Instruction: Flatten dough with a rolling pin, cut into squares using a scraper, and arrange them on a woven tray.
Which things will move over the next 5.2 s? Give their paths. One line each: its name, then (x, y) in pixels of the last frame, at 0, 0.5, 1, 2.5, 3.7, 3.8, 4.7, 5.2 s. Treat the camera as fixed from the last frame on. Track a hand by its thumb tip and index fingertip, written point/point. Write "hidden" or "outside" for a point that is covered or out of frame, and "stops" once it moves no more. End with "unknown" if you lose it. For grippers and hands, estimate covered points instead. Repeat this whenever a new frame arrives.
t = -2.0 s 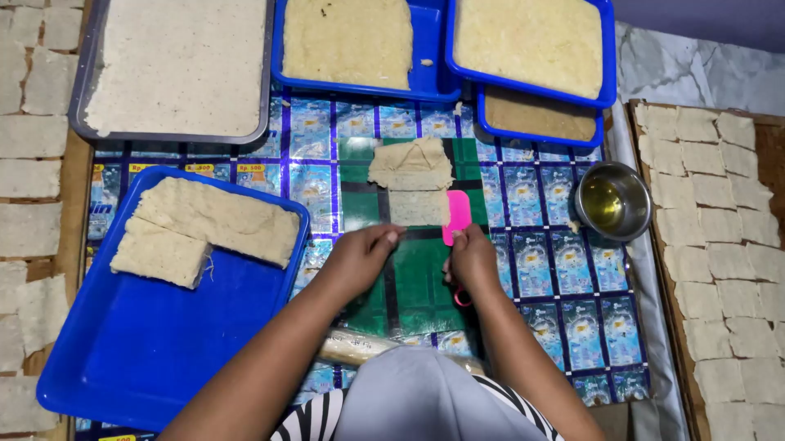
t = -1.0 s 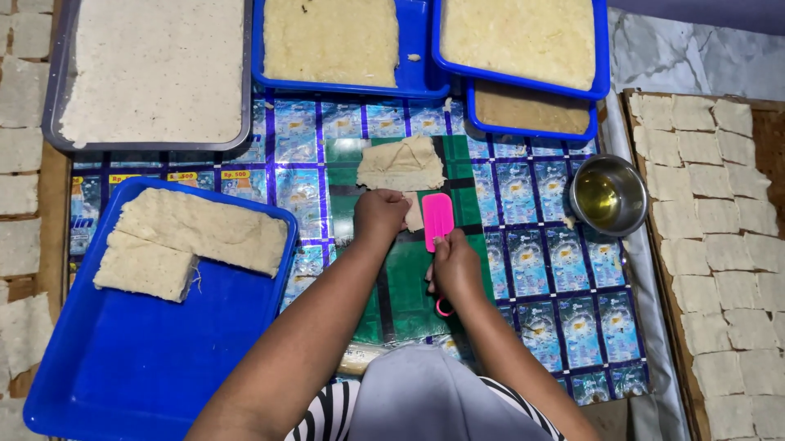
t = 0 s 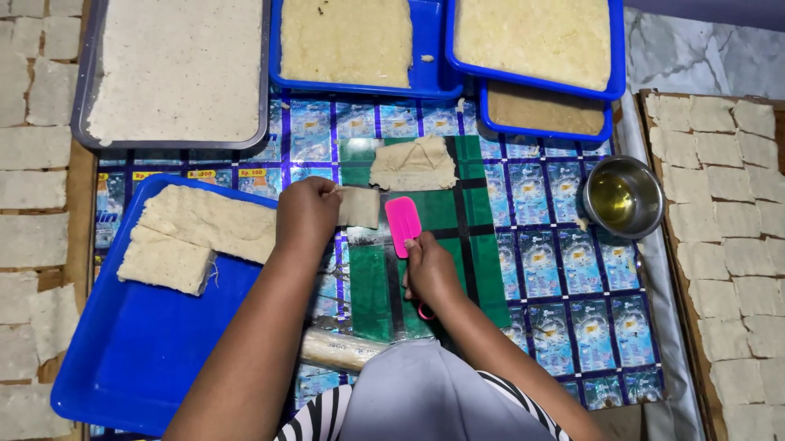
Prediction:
thin dough square: (358, 207) (418, 237) (521, 288) outside outside outside outside outside
left hand: (333, 197)/(335, 190) (401, 226)/(407, 214) (489, 281)/(480, 263) outside outside outside outside (599, 355)/(601, 334)
right hand: (410, 246)/(408, 258) (459, 213)/(427, 206) (590, 268)/(544, 265) outside outside outside outside (686, 337)/(677, 323)

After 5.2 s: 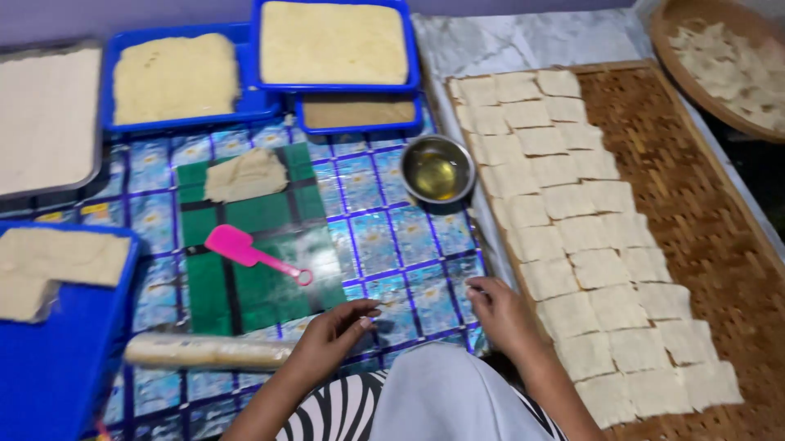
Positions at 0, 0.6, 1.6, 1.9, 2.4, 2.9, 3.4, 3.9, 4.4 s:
pink plastic spatula: (255, 255) (268, 257) hidden hidden hidden hidden hidden hidden (233, 216)
plastic-wrapped wooden rolling pin: (221, 353) (222, 361) (211, 159) (204, 161) (197, 171) (200, 176) (213, 190) (213, 196) (195, 207)
irregular dough sheet: (247, 176) (247, 176) (244, 189) (241, 186) (231, 175) (226, 168) (232, 177) (233, 182) (221, 187)
left hand: (365, 324)/(377, 305) (210, 374)/(207, 340) (205, 154)/(194, 158) (196, 159)/(190, 166) (180, 168)/(170, 144) (176, 175)/(166, 145) (174, 172)/(161, 142) (184, 183)/(170, 159) (185, 217)/(170, 193)
right hand: (473, 296)/(470, 284) (286, 276)/(278, 258) (260, 140)/(276, 149) (261, 150)/(275, 158) (250, 157)/(256, 134) (258, 172)/(261, 142) (265, 165)/(269, 146) (263, 178)/(265, 151) (253, 217)/(254, 184)

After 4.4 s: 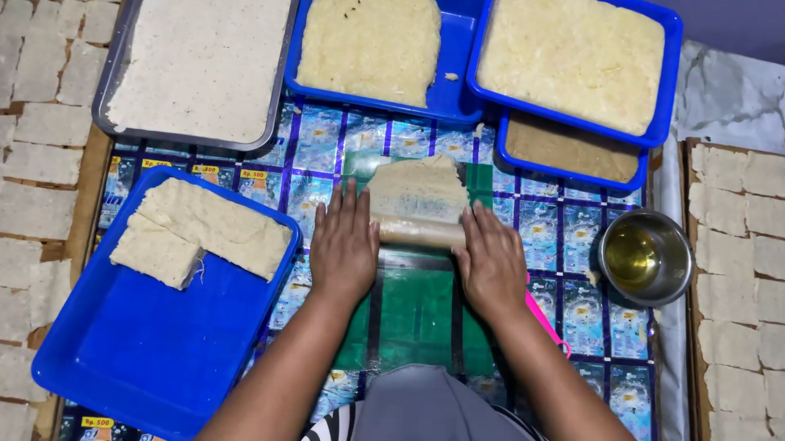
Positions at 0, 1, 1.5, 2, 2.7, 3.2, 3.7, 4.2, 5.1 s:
plastic-wrapped wooden rolling pin: (416, 233) (415, 222) (416, 244) (413, 249) (415, 262) (409, 293) (421, 194) (420, 200) (416, 245)
irregular dough sheet: (417, 196) (418, 200) (421, 202) (418, 207) (416, 209) (405, 218) (416, 225) (418, 221) (414, 211)
left hand: (377, 223)/(365, 189) (373, 173)/(363, 133) (374, 229)/(366, 189) (371, 237)/(363, 201) (388, 273)/(388, 242) (366, 302)/(376, 272) (393, 210)/(400, 173) (385, 161)/(371, 132) (378, 230)/(370, 191)
right hand: (452, 246)/(463, 209) (464, 175)/(477, 146) (458, 246)/(479, 210) (455, 253)/(476, 214) (448, 179)/(445, 159) (434, 206)/(435, 202) (466, 177)/(479, 190) (462, 182)/(470, 152) (456, 242)/(475, 206)

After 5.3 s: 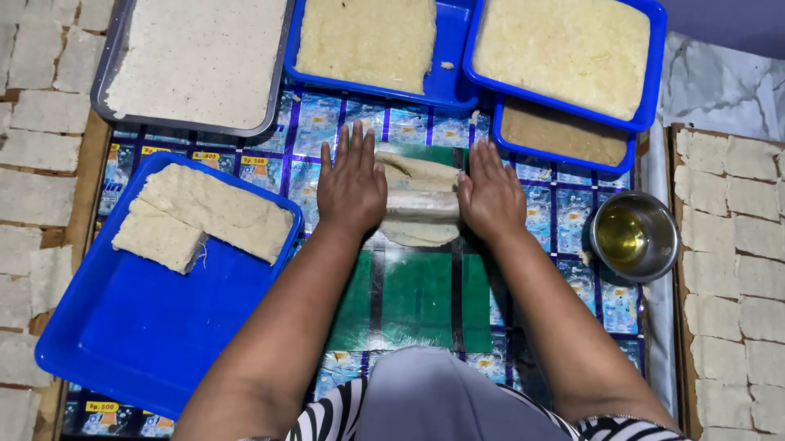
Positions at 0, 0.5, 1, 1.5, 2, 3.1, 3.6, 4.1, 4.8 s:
pink plastic spatula: (519, 270) (519, 270) (519, 270) hidden hidden hidden (522, 270) (527, 283) (501, 214)
plastic-wrapped wooden rolling pin: (420, 206) (414, 210) (411, 203) (413, 196) (411, 193) (412, 213) (419, 256) (412, 337) (414, 338)
left hand: (381, 167)/(371, 133) (374, 182)/(363, 146) (382, 168)/(362, 131) (374, 160)/(358, 125) (375, 161)/(363, 127) (373, 178)/(360, 143) (379, 270)/(375, 234) (356, 340)/(360, 308) (357, 342)/(361, 311)
right hand: (460, 178)/(473, 147) (459, 189)/(478, 153) (448, 184)/(468, 154) (448, 165)/(468, 129) (444, 172)/(467, 137) (449, 185)/(465, 152) (510, 274)/(522, 251) (518, 290)/(527, 274) (495, 217)/(487, 206)

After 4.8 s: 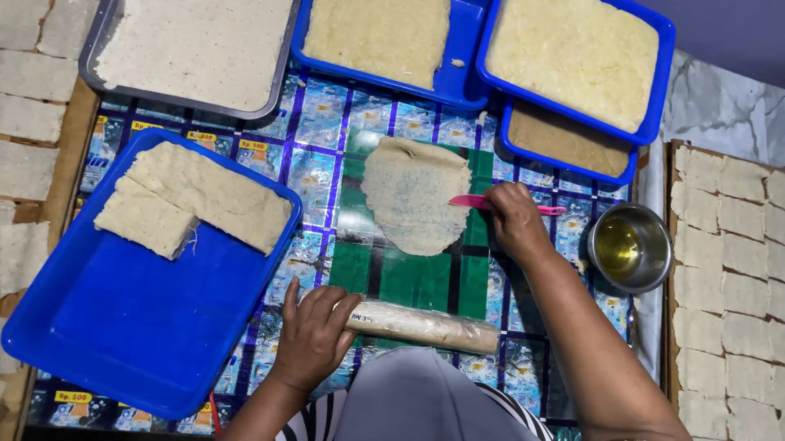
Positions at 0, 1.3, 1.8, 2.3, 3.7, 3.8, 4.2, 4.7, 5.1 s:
pink plastic spatula: (503, 206) (467, 200) (427, 193) (421, 177) (461, 243) (452, 241) (409, 237) (494, 289) (471, 293)
plastic-wrapped wooden rolling pin: (408, 325) (406, 322) (401, 321) (400, 323) (403, 326) (402, 326) (398, 327) (385, 354) (372, 365)
left hand: (350, 327)/(357, 296) (355, 326)/(356, 296) (350, 320)/(352, 296) (354, 328)/(354, 296) (358, 320)/(359, 297) (358, 319)/(359, 297) (354, 320)/(359, 298) (335, 356)/(344, 325) (357, 374)/(340, 338)
right hand: (493, 210)/(487, 199) (455, 201)/(448, 193) (414, 197)/(407, 187) (413, 177)/(409, 171) (448, 240)/(440, 235) (438, 239)/(430, 234) (396, 240)/(386, 234) (502, 260)/(510, 271) (476, 264)/(483, 269)

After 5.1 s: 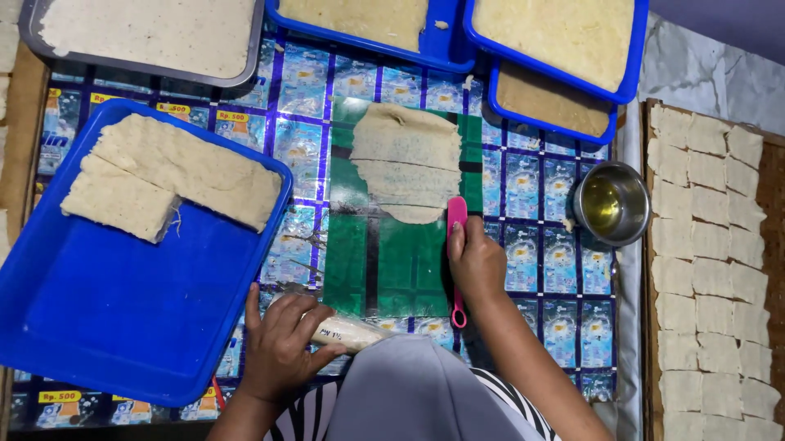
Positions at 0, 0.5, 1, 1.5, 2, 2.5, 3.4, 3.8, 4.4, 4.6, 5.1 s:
pink plastic spatula: (457, 257) (454, 243) (455, 211) (452, 176) (450, 220) (386, 243) (384, 200) (419, 168) (469, 230) (448, 227) (418, 180)
plastic-wrapped wooden rolling pin: (363, 336) (361, 329) (356, 324) (351, 320) (353, 325) (336, 336) (327, 328) (326, 328) (355, 349) (352, 351) (343, 350)
small dough scrap: (415, 214) (415, 214) (415, 214) (415, 214) (415, 214) (415, 214) (415, 214) (415, 214) (415, 214) (404, 214) (401, 153)
left hand: (350, 346)/(328, 312) (342, 334)/(328, 310) (345, 333)/(329, 305) (343, 329)/(326, 306) (338, 329)/(324, 307) (326, 339)/(312, 322) (325, 334)/(310, 318) (324, 339)/(306, 321) (310, 334)/(305, 321) (308, 337)/(303, 323) (307, 340)/(301, 327)
right hand: (459, 229)/(466, 234) (458, 215)/(464, 218) (457, 182)/(463, 185) (455, 145)/(463, 149) (456, 186)/(457, 201) (388, 212)/(395, 216) (386, 168)/(395, 168) (420, 132)/(422, 133) (458, 224)/(473, 241) (433, 219)/(447, 226) (413, 167)/(420, 179)

